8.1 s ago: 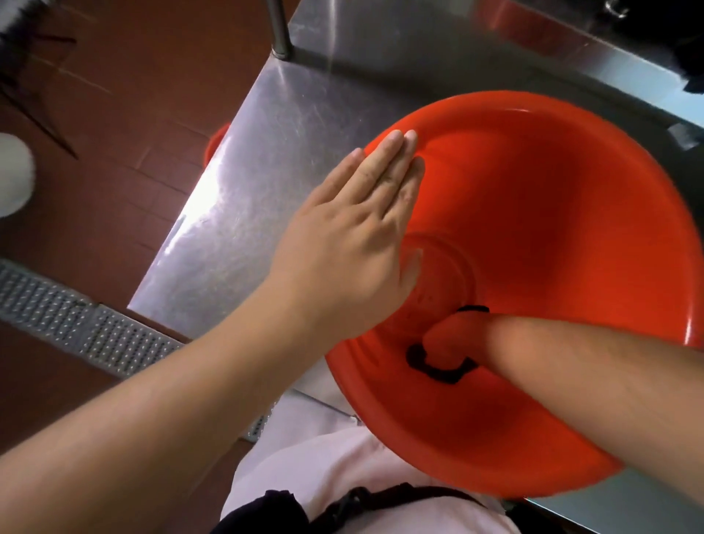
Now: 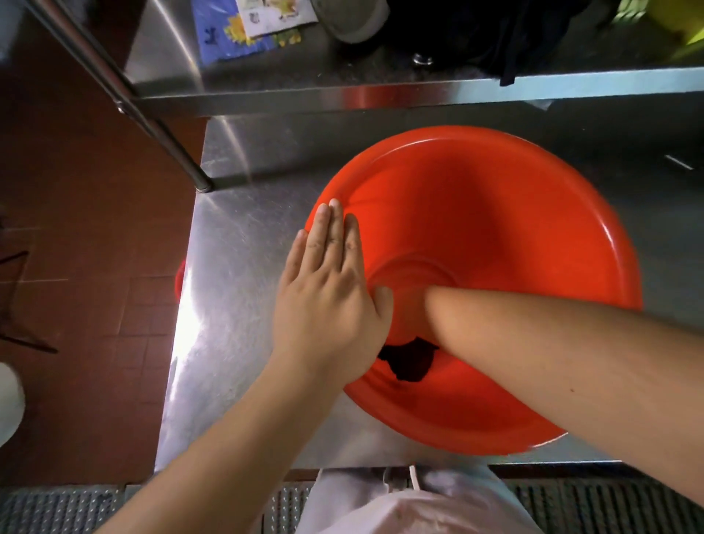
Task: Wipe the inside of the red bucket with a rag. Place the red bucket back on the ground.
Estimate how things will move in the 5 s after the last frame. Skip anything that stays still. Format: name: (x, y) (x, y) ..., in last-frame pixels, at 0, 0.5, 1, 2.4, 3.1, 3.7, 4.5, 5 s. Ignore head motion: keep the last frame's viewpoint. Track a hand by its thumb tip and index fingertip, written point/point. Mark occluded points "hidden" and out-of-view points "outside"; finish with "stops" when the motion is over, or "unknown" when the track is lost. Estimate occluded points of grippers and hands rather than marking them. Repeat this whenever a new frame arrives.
red plastic bucket: (473, 286) (453, 290) (451, 286) (458, 288) (195, 486) outside outside (62, 390)
dark gray rag: hidden (533, 206) (635, 291) (555, 339) (555, 339) hidden hidden hidden
left hand: (375, 279)/(344, 216) (379, 277)/(343, 208) (386, 278)/(349, 206) (314, 284)/(320, 284) outside outside outside outside

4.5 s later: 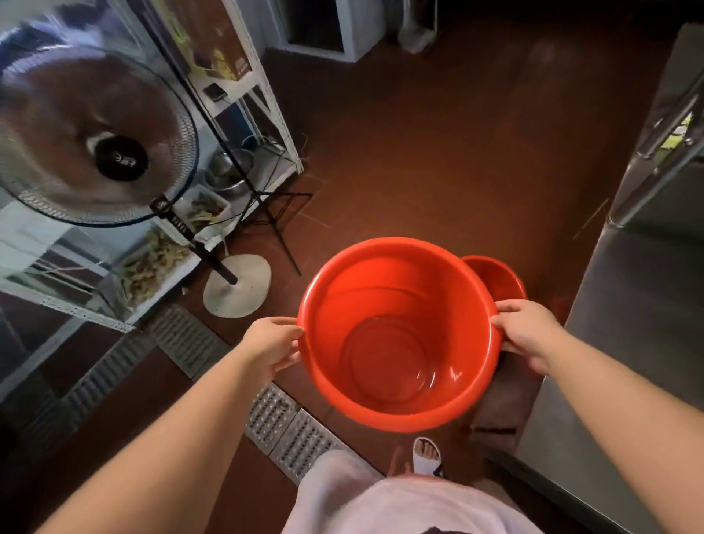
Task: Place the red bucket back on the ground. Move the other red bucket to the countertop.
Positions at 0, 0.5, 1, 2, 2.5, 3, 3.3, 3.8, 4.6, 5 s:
red plastic bucket: (398, 334) (411, 322) (417, 350) (436, 368) stops
red plastic bucket with dark specks: (495, 281) (495, 281) (495, 281) (495, 281) (495, 281) (483, 280) (484, 279) (480, 262) (458, 207) (431, 222)
left hand: (302, 334)/(308, 326) (347, 296)/(355, 292) (372, 320)/(379, 322) (401, 342)/(401, 335) (426, 297)/(426, 293) (447, 266)/(439, 269) (458, 258)/(451, 268) (450, 234)/(443, 247) (401, 170)/(401, 180) (416, 139)/(410, 163)
right hand: (493, 325)/(482, 315) (478, 340)/(477, 339) (464, 380)/(469, 381) (458, 392)/(472, 400) (490, 322)/(502, 328) (505, 321)/(519, 333) (506, 313)/(517, 327) (512, 296)/(513, 303) (544, 225)/(536, 232) (549, 256)/(539, 250)

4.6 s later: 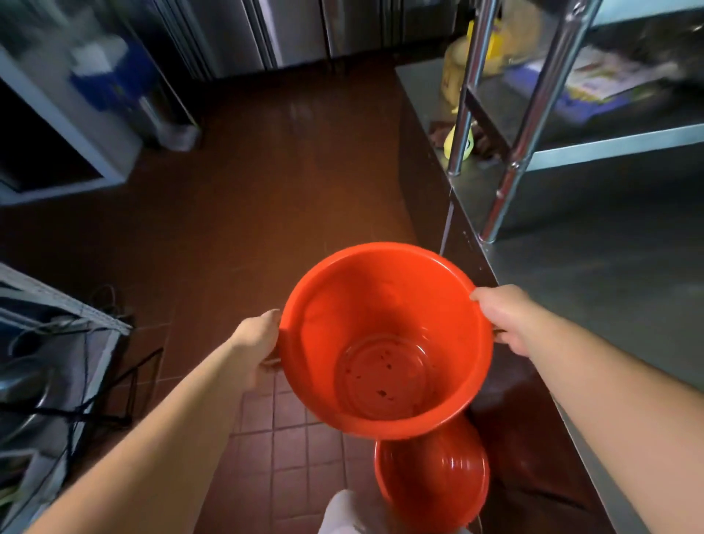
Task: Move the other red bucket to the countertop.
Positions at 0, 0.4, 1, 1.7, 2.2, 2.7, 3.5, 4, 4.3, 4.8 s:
red plastic bucket with dark specks: (386, 339) (415, 420) outside hidden outside outside outside outside outside outside
left hand: (278, 319)/(286, 334) (287, 300)/(299, 331) outside unknown
right hand: (471, 296)/(466, 304) (591, 396)/(579, 400) unknown

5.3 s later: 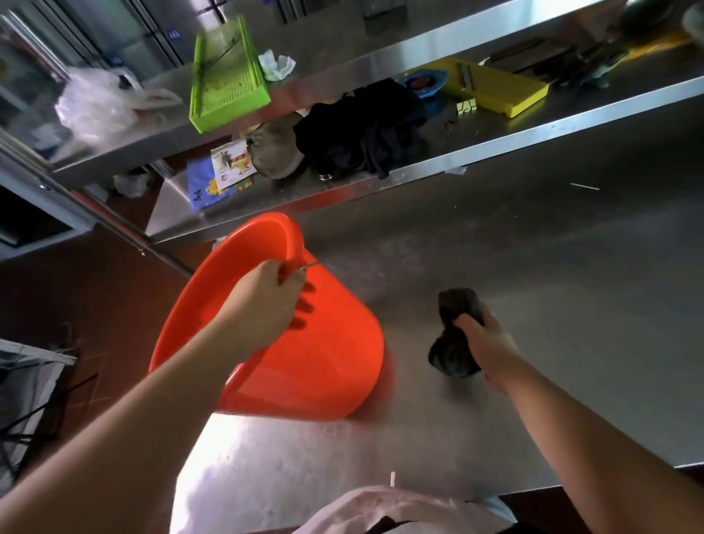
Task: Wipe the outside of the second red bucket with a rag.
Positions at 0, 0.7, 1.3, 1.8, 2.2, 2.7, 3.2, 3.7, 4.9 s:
red plastic bucket with dark specks: (275, 330) (298, 340) (284, 344) (289, 340) (298, 328) (309, 330) (299, 328) (320, 337) (318, 332)
dark gray rag: (456, 333) (373, 308) (301, 314) (390, 338) (396, 316) (272, 294) (383, 321) (406, 304) (404, 315)
left hand: (298, 273)/(304, 282) (265, 260)/(271, 288) (245, 246)/(259, 273) (246, 243)/(256, 269) (251, 244)/(267, 241) (255, 240)/(276, 246) (220, 237)/(234, 267) (253, 250)/(268, 250) (251, 240)/(269, 260)
right hand: (456, 319)/(454, 308) (379, 281)/(378, 264) (315, 296)/(317, 265) (410, 313)/(411, 309) (396, 287)/(404, 274) (283, 278)/(287, 245) (405, 297)/(414, 287) (421, 279)/(425, 268) (412, 285)/(431, 274)

